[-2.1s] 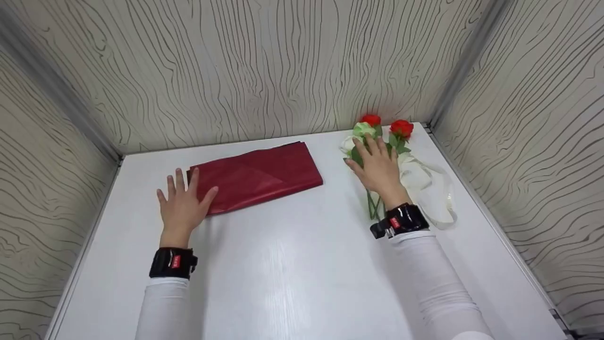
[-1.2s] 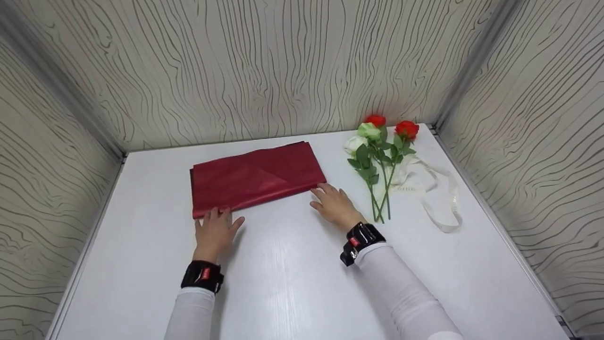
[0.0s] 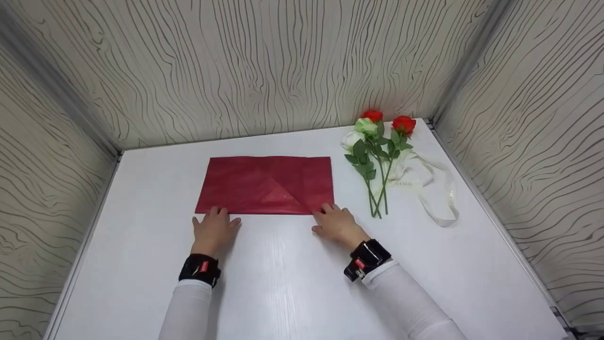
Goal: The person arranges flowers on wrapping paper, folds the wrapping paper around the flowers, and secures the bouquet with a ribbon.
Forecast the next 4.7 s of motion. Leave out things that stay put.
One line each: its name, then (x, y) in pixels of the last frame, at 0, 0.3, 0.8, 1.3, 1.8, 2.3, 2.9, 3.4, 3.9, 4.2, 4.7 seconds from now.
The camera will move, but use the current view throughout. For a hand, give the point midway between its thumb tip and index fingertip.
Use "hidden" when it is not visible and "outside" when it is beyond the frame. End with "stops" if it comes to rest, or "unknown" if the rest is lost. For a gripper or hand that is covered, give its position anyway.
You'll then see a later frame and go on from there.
burgundy wrapping paper: (267, 185) (274, 192) stops
left hand: (242, 224) (243, 221) (264, 223) (286, 240) (286, 240) (285, 241) (286, 242) (282, 233) (296, 209) (292, 213) (274, 218)
right hand: (321, 228) (317, 249) (315, 256) (330, 222) (343, 208) (344, 207) (341, 205) (325, 203) (307, 216) (304, 215) (322, 226)

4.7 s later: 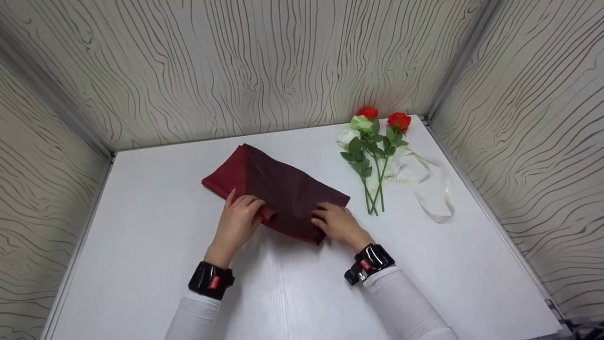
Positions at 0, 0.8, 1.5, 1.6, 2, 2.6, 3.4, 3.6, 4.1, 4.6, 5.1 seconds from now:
burgundy wrapping paper: (274, 194) (267, 200) (266, 203) (266, 203) (268, 206) (272, 210) (273, 213) stops
red rose: (391, 144) (391, 144) (391, 144) (391, 144) (391, 144) (391, 144) (391, 144) (391, 144) (391, 144) (391, 144) (394, 117)
left hand: (270, 217) (241, 258) (256, 244) (258, 244) (255, 243) (248, 247) (249, 245) unknown
right hand: (319, 224) (323, 220) (311, 228) (307, 234) (316, 232) (325, 228) (329, 228) (347, 212) (384, 200) (391, 208) (384, 194)

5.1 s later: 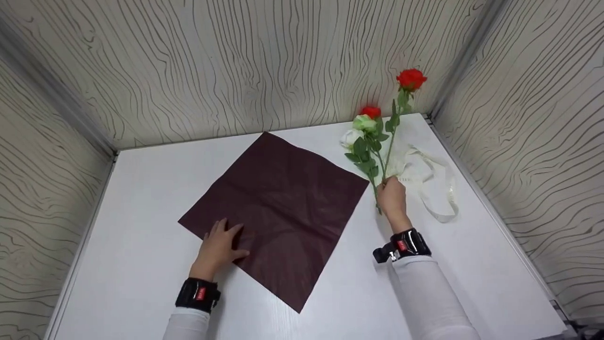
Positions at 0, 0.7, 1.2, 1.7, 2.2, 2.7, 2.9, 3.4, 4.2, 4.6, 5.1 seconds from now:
red rose: (398, 115) (287, 131) (268, 154) stops
pale green rose: (373, 145) (373, 145) (373, 145) (373, 145) (373, 145) (373, 145) (373, 145) (373, 145) (375, 147) (369, 138) (325, 135)
right hand: (388, 193) (307, 204) (291, 216) (288, 219) (298, 209) (365, 195) (384, 200) (389, 205) (389, 200) (382, 189) (342, 191)

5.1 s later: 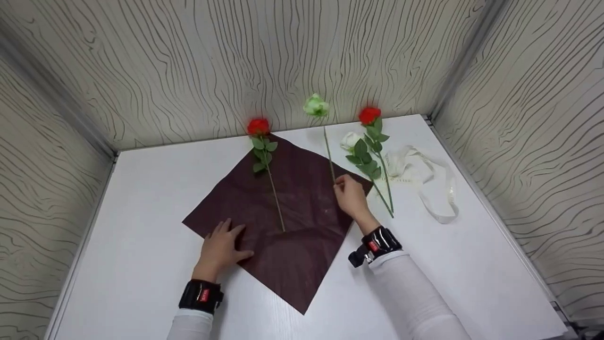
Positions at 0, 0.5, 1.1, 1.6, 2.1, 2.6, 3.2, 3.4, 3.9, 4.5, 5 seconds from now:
pale green rose: (326, 136) (286, 156) (279, 165) stops
white rose: (362, 159) (362, 159) (362, 159) (362, 159) (362, 159) (362, 159) (362, 159) (362, 159) (362, 157) (363, 141) (328, 141)
right hand: (343, 192) (306, 211) (294, 214) (289, 214) (292, 212) (363, 191) (390, 206) (390, 207) (390, 206) (379, 194) (341, 194)

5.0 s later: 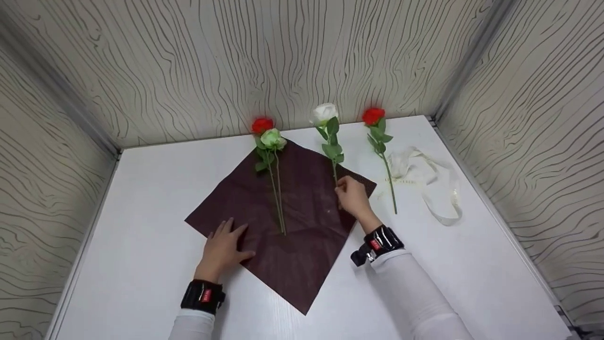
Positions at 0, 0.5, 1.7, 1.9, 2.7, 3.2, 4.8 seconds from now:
white rose: (331, 141) (298, 158) (286, 167) (290, 165) (289, 170) stops
right hand: (344, 194) (312, 209) (297, 211) (299, 209) (296, 212) (353, 196) (395, 204)

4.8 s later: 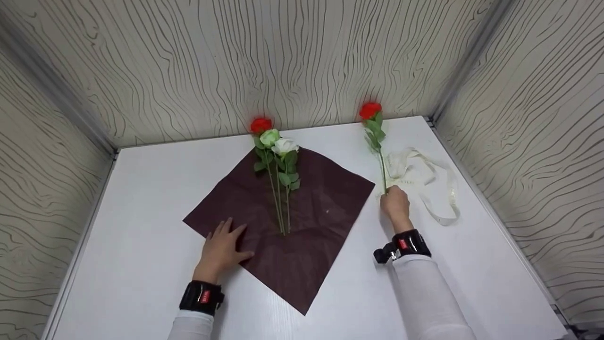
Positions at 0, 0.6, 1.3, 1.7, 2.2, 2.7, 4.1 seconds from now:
red rose: (376, 137) (339, 120) (278, 133) (275, 139) (278, 141) stops
right hand: (394, 204) (352, 197) (297, 209) (293, 211) (293, 213) (292, 212) (338, 237)

